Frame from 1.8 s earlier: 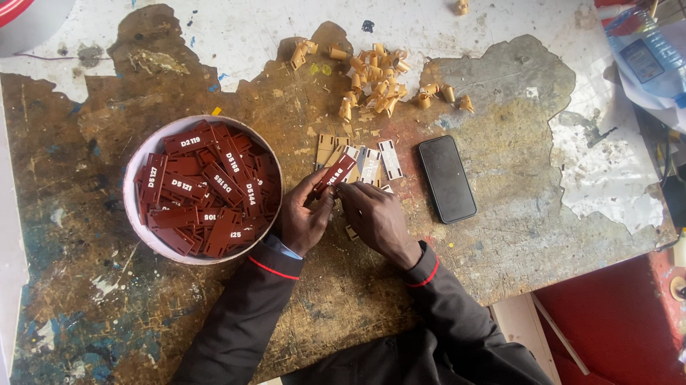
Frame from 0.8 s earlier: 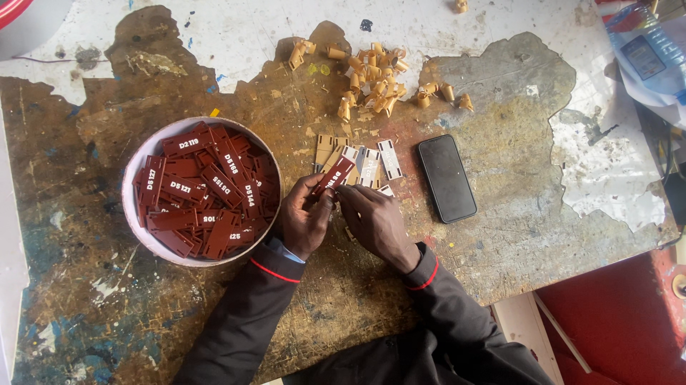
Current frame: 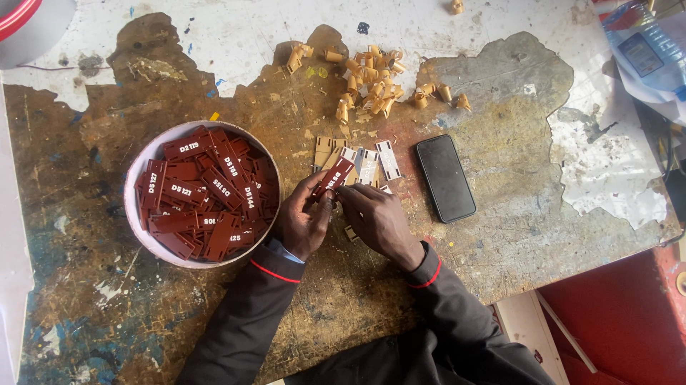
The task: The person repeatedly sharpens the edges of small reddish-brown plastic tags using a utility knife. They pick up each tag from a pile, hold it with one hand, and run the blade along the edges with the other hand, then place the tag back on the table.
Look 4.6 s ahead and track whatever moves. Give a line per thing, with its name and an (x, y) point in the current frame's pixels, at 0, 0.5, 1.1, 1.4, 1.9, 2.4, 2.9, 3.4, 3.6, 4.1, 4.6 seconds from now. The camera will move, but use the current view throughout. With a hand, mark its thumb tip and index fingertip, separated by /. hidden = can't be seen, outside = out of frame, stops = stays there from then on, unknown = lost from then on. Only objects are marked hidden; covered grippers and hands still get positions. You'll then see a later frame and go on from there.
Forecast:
reddish-brown plastic tag marked DS 194: (333, 180) (332, 179) (332, 179) (334, 181) (332, 179) (333, 180) (330, 175) (333, 181) (336, 186) (354, 185) (356, 184)
left hand: (328, 192)/(326, 169) (327, 191)/(325, 170) (325, 191)/(323, 169) (327, 191)/(326, 170) (326, 192)/(326, 171) (328, 192)/(327, 171) (323, 188)/(320, 168) (325, 187)/(327, 176) (323, 188)/(332, 184) (319, 187)/(329, 174) (319, 185)/(328, 184)
right hand: (346, 199)/(335, 193) (343, 199)/(331, 193) (344, 200)/(333, 193) (344, 200)/(334, 194) (343, 200)/(333, 193) (343, 200)/(335, 193) (343, 197)/(338, 194) (354, 188)/(349, 184) (357, 187)/(358, 177) (376, 176)/(374, 180) (375, 177)/(373, 180)

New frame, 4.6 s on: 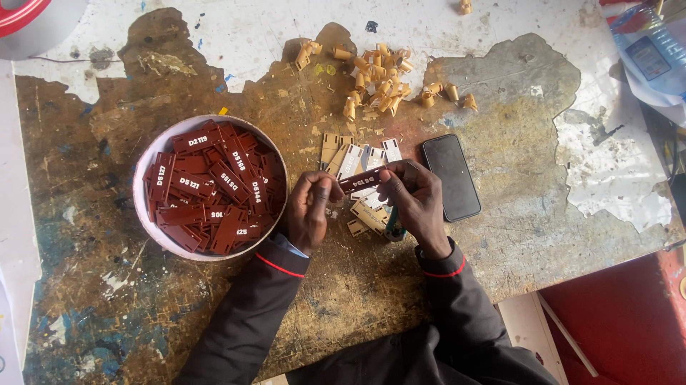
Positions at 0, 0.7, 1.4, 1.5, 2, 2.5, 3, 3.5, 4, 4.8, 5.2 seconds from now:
reddish-brown plastic tag marked DS 194: (363, 181) (361, 179) (342, 186) (342, 186) (354, 181) (361, 179) (359, 178) (350, 185) (335, 177) (335, 179) (344, 190)
teal utility knife: (394, 219) (392, 220) (384, 230) (384, 230) (385, 223) (386, 222) (384, 222) (381, 225) (372, 215) (391, 198) (384, 209)
left hand: (327, 181)/(336, 180) (341, 196)/(346, 173) (330, 190)/(336, 184) (330, 191)/(340, 184) (315, 177)/(334, 169) (333, 189)/(344, 184) (327, 180)/(338, 185) (342, 193)/(332, 167) (333, 186)/(328, 168) (333, 188)/(327, 171) (340, 195)/(334, 172)
right hand: (383, 173)/(381, 177) (383, 172)/(382, 177) (359, 190)/(362, 190) (362, 187)/(363, 188) (375, 177)/(373, 178) (383, 173)/(380, 171) (381, 174)/(382, 172) (373, 180)/(371, 179) (351, 198)/(354, 169) (370, 190)/(374, 171) (363, 190)/(361, 186)

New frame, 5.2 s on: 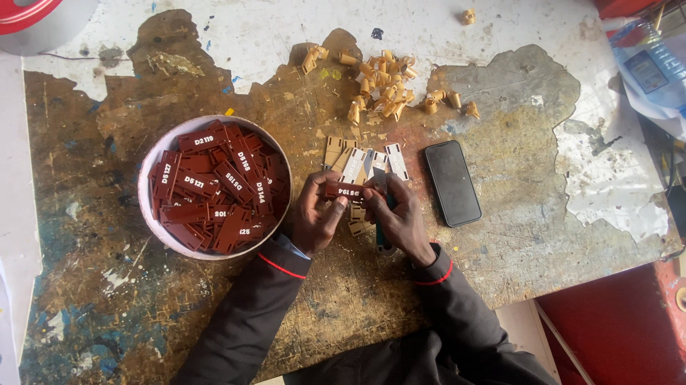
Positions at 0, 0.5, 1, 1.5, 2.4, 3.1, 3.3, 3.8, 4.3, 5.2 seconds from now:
reddish-brown plastic tag marked DS 194: (347, 192) (340, 192) (347, 183) (340, 178) (345, 183) (344, 184) (342, 181) (343, 177) stops
teal utility knife: (386, 212) (376, 218) (377, 220) (377, 227) (376, 227) (376, 228) (388, 215) (383, 208) (379, 204) (373, 201)
left hand: (343, 197)/(338, 174) (340, 188)/(340, 177) (339, 189)/(348, 181) (334, 186)/(324, 160) (343, 191)/(337, 159) (339, 191)/(340, 163) (339, 187)/(338, 160) (338, 187)/(338, 162) (338, 185)/(338, 162) (334, 183)/(337, 160)
right hand: (366, 192)/(364, 189) (355, 202)/(357, 201) (359, 197)/(361, 192) (369, 190)/(355, 180) (358, 196)/(355, 215) (354, 198)/(352, 214) (376, 191)/(361, 187) (375, 219)/(379, 183) (367, 212)/(369, 187) (370, 208)/(358, 189)

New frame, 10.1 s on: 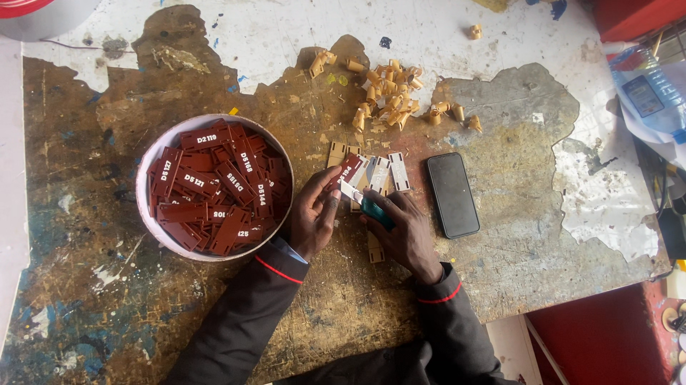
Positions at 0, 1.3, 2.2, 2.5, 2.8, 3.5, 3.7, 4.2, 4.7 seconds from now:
reddish-brown plastic tag marked DS 194: (345, 174) (345, 174) (346, 175) (346, 174) (347, 178) (342, 174) (343, 175) (340, 181) (357, 201)
teal utility knife: (375, 211) (375, 211) (373, 211) (374, 210) (375, 210) (371, 211) (371, 211) (376, 206) (390, 206)
left hand: (336, 192)/(340, 169) (339, 190)/(339, 167) (340, 190)/(339, 169) (340, 191)/(340, 170) (341, 191)/(341, 171) (338, 190)/(336, 167) (338, 190)/(338, 169) (340, 190)/(341, 171) (356, 204)/(358, 198)
right hand: (365, 219)/(366, 191) (364, 219)/(365, 192) (362, 218)/(367, 190) (361, 218)/(367, 190) (362, 217)/(368, 188) (360, 219)/(364, 191) (360, 220)/(365, 191) (363, 215)/(372, 188) (376, 213)/(387, 188)

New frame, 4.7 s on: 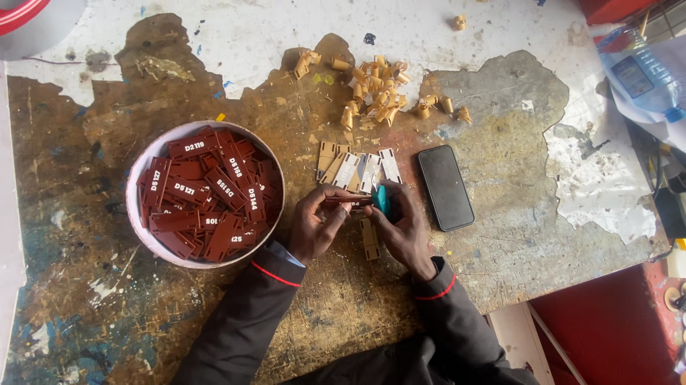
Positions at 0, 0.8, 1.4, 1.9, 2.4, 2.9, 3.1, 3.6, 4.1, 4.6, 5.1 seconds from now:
reddish-brown plastic tag marked DS 194: (349, 199) (355, 213) (355, 208) (359, 199) (343, 178) (340, 178) (339, 180) (340, 183) stops
teal utility knife: (383, 202) (390, 213) (389, 212) (394, 206) (368, 216) (363, 219) stops
left hand: (348, 203)/(350, 195) (326, 188)/(339, 184) (333, 191)/(341, 188) (345, 199)/(351, 190) (332, 189)/(330, 176) (333, 188)/(330, 174) (332, 189)/(329, 177) (333, 192)/(329, 181) stops
right hand: (369, 210)/(379, 184) (374, 212)/(382, 187) (374, 209)/(383, 186) (382, 202)/(392, 181) (358, 218)/(345, 204) stops

